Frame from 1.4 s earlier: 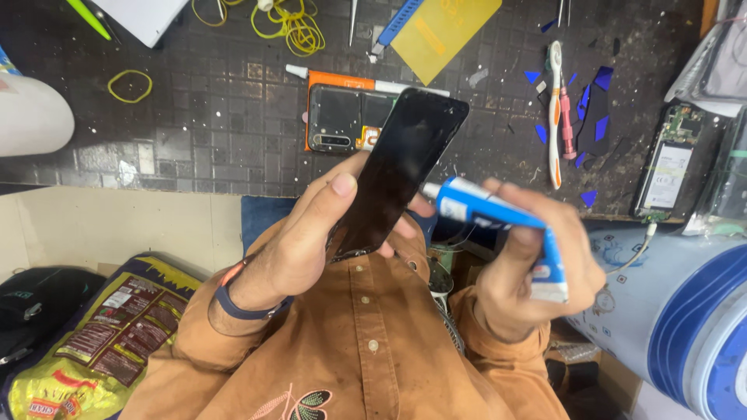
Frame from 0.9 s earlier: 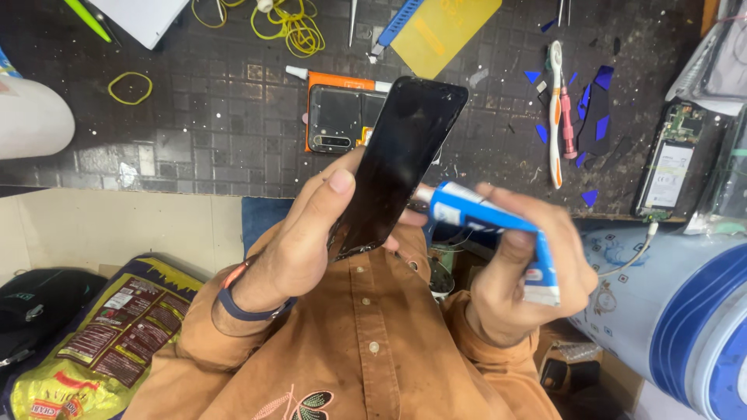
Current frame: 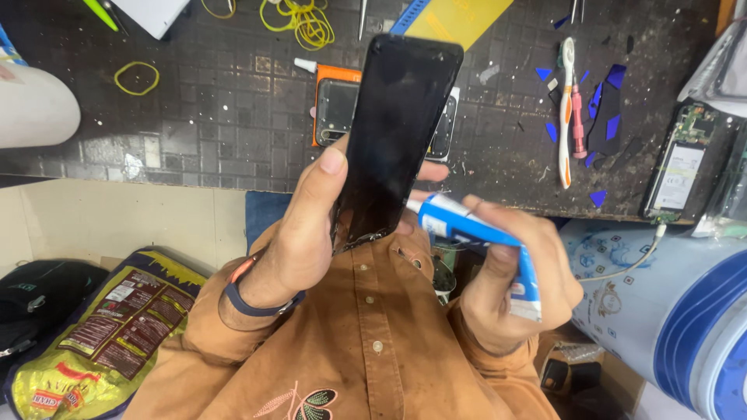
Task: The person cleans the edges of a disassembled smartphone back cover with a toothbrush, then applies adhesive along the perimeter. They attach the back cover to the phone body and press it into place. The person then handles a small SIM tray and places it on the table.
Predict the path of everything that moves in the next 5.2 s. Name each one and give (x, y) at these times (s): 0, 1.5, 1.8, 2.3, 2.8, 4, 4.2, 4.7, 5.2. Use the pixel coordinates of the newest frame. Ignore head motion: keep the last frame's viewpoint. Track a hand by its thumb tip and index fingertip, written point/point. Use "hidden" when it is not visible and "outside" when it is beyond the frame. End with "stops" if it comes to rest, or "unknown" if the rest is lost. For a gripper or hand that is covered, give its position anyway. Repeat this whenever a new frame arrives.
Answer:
blue phone back cover with black inside: (394, 140) (274, 121) (269, 126) (287, 129) (285, 132) (290, 138) (303, 140) (419, 138) (420, 141)
blue and white glue tube: (484, 233) (479, 268) (480, 268) (482, 273) (479, 279) (442, 310) (457, 312) (464, 255) (455, 267)
left hand: (326, 142)/(411, 133) (219, 155)/(353, 103) (220, 163)/(355, 110) (235, 171)/(362, 111) (237, 174)/(352, 106) (246, 179)/(356, 107) (247, 157)/(377, 102) (352, 136)/(453, 152) (352, 136)/(455, 152)
right hand: (501, 219)/(489, 204) (511, 281)/(508, 240) (506, 293)/(508, 248) (506, 305)/(509, 259) (500, 310)/(500, 263) (465, 316)/(466, 281) (490, 333)/(489, 286) (500, 276)/(490, 232) (483, 274)/(469, 234)

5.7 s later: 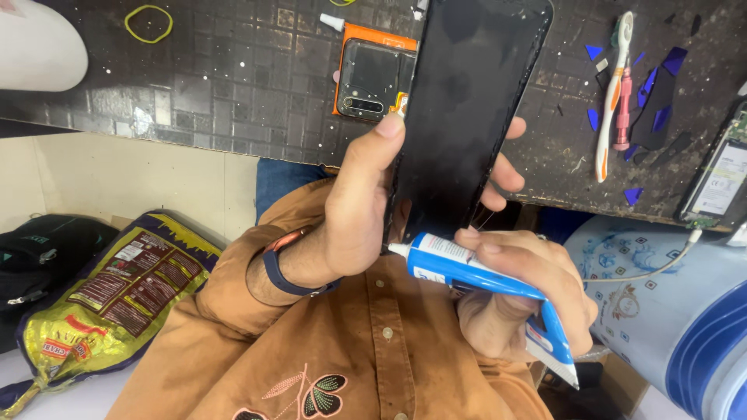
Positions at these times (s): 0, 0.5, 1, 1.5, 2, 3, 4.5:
blue phone back cover with black inside: (465, 117) (462, 117) (466, 150) (461, 159) (458, 156) (464, 155) (456, 133)
blue and white glue tube: (484, 278) (495, 288) (595, 201) (592, 165) (578, 171) (628, 149) (620, 181)
left hand: (391, 105)/(502, 131) (390, 105)/(501, 122) (406, 124)/(496, 154) (407, 138)/(490, 161) (403, 132)/(485, 166) (411, 143)/(496, 161) (390, 139)/(478, 127)
right hand: (521, 293)/(503, 239) (541, 318)/(520, 255) (632, 245)/(648, 181) (632, 191)/(639, 130) (633, 198)/(619, 141) (688, 196)/(700, 127) (684, 195)/(653, 151)

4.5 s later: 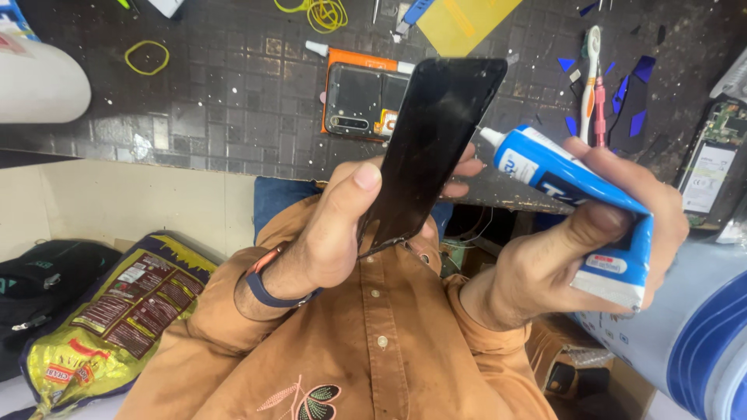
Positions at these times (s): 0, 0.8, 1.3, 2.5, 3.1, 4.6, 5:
blue phone back cover with black inside: (428, 152) (413, 136) (406, 123) (379, 119) (224, 112) hidden (376, 104)
blue and white glue tube: (572, 190) (524, 205) (501, 208) (483, 227) (564, 84) (559, 49) (559, 49)
left hand: (365, 161)/(451, 144) (351, 141)/(443, 127) (347, 133)/(437, 114) (314, 119)/(416, 102) (143, 126)/(265, 65) (399, 259)/(397, 205) (320, 141)/(296, 112)
right hand: (620, 202)/(602, 162) (562, 204)/(547, 175) (541, 206)/(523, 182) (518, 223)/(507, 206) (579, 61)/(568, 79) (435, 194)/(574, 104) (376, 160)/(391, 64)

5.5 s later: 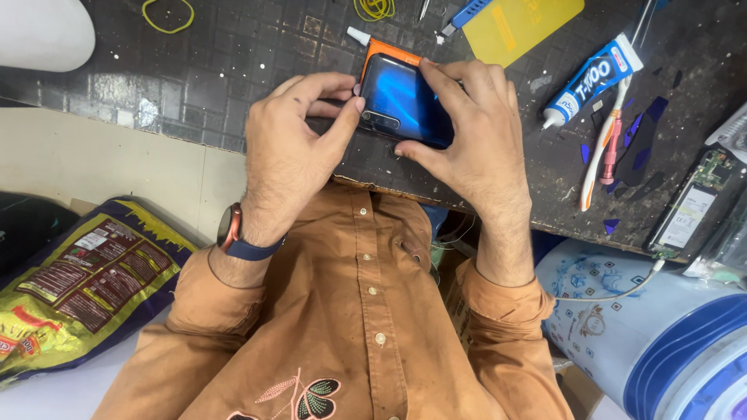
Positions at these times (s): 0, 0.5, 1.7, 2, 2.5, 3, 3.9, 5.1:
blue phone back cover with black inside: (409, 103) (409, 105) (428, 118) (430, 132) (446, 141) (447, 105) (460, 112) (462, 169)
smartphone body: (409, 105) (409, 105) (426, 120) (428, 130) (444, 136) (446, 100) (457, 107) (460, 162)
left hand: (356, 102)/(349, 80) (359, 106)/(352, 84) (415, 140)/(415, 71) (411, 150)/(408, 90) (421, 149)/(414, 111) (434, 108)/(442, 80) (438, 108)/(445, 83) (432, 152)/(434, 123)
right hand: (392, 158)/(418, 54) (385, 158)/(414, 49) (445, 175)/(481, 91) (442, 160)/(476, 101) (470, 155)/(489, 136) (464, 108)/(486, 93) (462, 112)/(486, 89) (551, 162)/(552, 134)

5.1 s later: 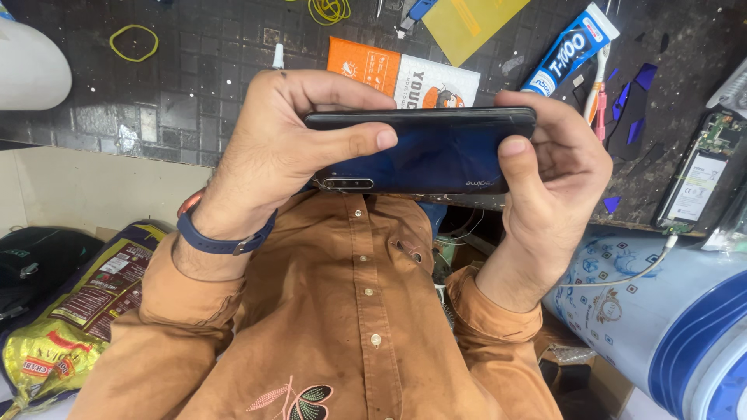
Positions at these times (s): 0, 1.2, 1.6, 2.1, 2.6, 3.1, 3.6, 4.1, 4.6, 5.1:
blue phone back cover with black inside: (423, 154) (430, 156) (429, 179) (439, 168) (370, 154) (369, 201) (365, 208) (371, 190) (358, 175) hidden
smartphone body: (423, 147) (429, 154) (429, 183) (439, 171) (371, 152) (369, 195) (364, 201) (371, 185) (356, 176) (371, 154)
left hand: (387, 140)/(388, 110) (386, 128)/(403, 86) (381, 122)/(413, 104) (295, 208)/(389, 80) (304, 116)/(367, 94) (312, 195)/(352, 166) (322, 209)/(366, 174) (367, 205)/(384, 141) (338, 199)/(378, 133) (369, 160)/(377, 125)
right hand: (510, 136)/(514, 107) (531, 137)/(524, 95) (468, 196)/(475, 185) (499, 210)/(498, 203) (379, 233)/(381, 226) (443, 239)/(476, 219) (447, 244)/(474, 226) (450, 222)/(454, 203) (420, 192)/(400, 176) (409, 189)/(376, 177)

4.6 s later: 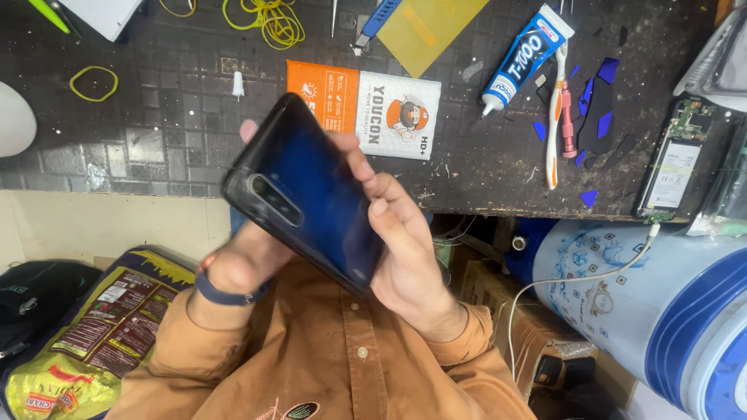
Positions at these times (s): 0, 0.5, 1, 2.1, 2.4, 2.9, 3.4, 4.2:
smartphone body: (313, 196) (329, 173) (355, 120) (350, 124) stops
small black SIM tray: hidden hidden hidden (523, 138) (431, 195) (410, 218) (399, 211) (402, 188)
left hand: (283, 224)/(328, 154) (320, 181)/(328, 145) (366, 112)/(366, 86) (415, 155)/(414, 103) (432, 188)/(440, 178) (391, 212)/(400, 210) (377, 199)/(386, 202) (381, 178)/(389, 180)
right hand: (379, 205)/(360, 191) (371, 203)/(339, 194) (512, 136)/(526, 126) (523, 130)/(541, 135) (430, 198)/(445, 188) (549, 105)/(560, 84) (528, 85)/(537, 80) (475, 173)/(492, 159)

